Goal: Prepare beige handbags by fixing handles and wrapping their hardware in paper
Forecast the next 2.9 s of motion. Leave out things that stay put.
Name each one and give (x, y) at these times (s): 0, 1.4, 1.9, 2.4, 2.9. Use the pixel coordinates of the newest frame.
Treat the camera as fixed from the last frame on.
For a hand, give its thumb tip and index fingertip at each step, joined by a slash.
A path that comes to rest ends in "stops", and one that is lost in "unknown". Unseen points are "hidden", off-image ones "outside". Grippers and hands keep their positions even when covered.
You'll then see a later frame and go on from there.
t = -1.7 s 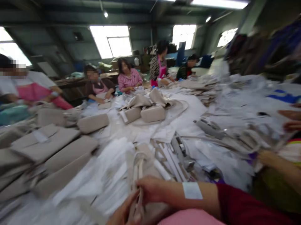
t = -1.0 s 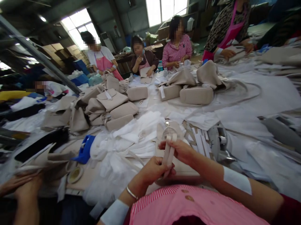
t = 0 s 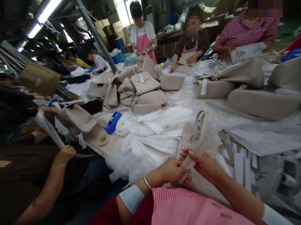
beige handbag with long strap and gold zipper: (200, 169) (194, 166) (195, 165) (197, 162) (195, 163)
white translucent wrapping sleeve: hidden hidden (150, 124) (152, 116) (132, 115)
left hand: (189, 170)/(189, 178) (125, 135)/(124, 137) (150, 120)/(150, 119) (150, 117)/(146, 119) (140, 99)/(142, 104)
right hand: (192, 150)/(187, 148) (194, 149)/(194, 148) (196, 149)/(196, 149) (197, 146)/(196, 148) (197, 149)/(197, 149)

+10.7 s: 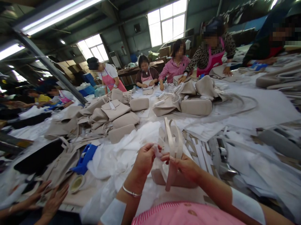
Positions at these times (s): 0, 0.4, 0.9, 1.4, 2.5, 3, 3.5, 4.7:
white translucent wrapping sleeve: (154, 164) (156, 173) (154, 168) (153, 176) (154, 177) (154, 172) (153, 169) (154, 174)
left hand: (157, 146)/(158, 147) (165, 156)/(166, 162) (158, 151)/(159, 151) (161, 155)/(156, 161) (166, 153)/(168, 153) (157, 145)/(160, 145) (160, 147)/(163, 146) (168, 154)/(169, 157)
right hand: (170, 158)/(163, 160) (169, 165)/(162, 172) (173, 159)/(167, 163) (187, 133)/(183, 136) (164, 151)/(164, 154) (163, 151)/(166, 154) (163, 151)/(167, 155) (174, 132)/(165, 135)

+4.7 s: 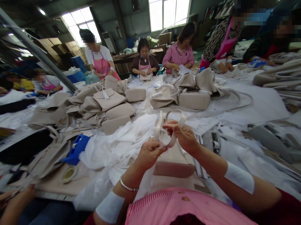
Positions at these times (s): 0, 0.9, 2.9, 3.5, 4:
beige handbag with long strap and gold zipper: (173, 156) (170, 154) (163, 153) (164, 157) (168, 161)
white translucent wrapping sleeve: (150, 169) (154, 125) (148, 117) (147, 146) (145, 162)
left hand: (166, 148)/(167, 151) (161, 88)/(158, 104) (162, 88)/(163, 97) (152, 123)/(152, 125) (159, 121)/(159, 128)
right hand: (175, 126)/(164, 128) (194, 30)/(168, 51) (164, 83)/(158, 82) (156, 112)/(153, 116) (159, 107)/(157, 116)

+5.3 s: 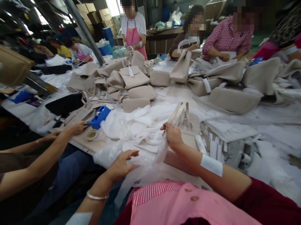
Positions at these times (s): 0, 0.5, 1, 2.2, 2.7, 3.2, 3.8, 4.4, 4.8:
beige handbag with long strap and gold zipper: (182, 144) (187, 146) (182, 141) (194, 147) (194, 149) (192, 148) (190, 147) stops
white translucent wrapping sleeve: (150, 167) (157, 168) (150, 173) (164, 157) (165, 154) (164, 152) (165, 150) stops
right hand: (167, 122)/(164, 126) (179, 121)/(174, 125) (166, 125)/(163, 129) (186, 115)/(179, 119) (185, 114)/(179, 117) (185, 115)/(181, 119) (179, 119)/(179, 119) (182, 119)/(180, 120) (180, 120)/(180, 121)

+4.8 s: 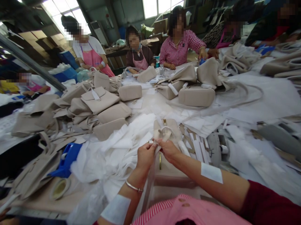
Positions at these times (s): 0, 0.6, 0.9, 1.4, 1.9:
beige handbag with long strap and gold zipper: (173, 164) (175, 162) (175, 161) (176, 157) (177, 155)
white translucent wrapping sleeve: (149, 182) (152, 178) (153, 176) (153, 175) (155, 170)
left hand: (156, 144)/(158, 147) (159, 144)/(160, 148) (160, 142)/(161, 147) (160, 141)/(161, 144) (160, 140)/(161, 143)
right hand: (156, 138)/(157, 139) (165, 136)/(162, 141) (163, 143)/(162, 145) (160, 128)/(164, 130) (160, 133)/(164, 135)

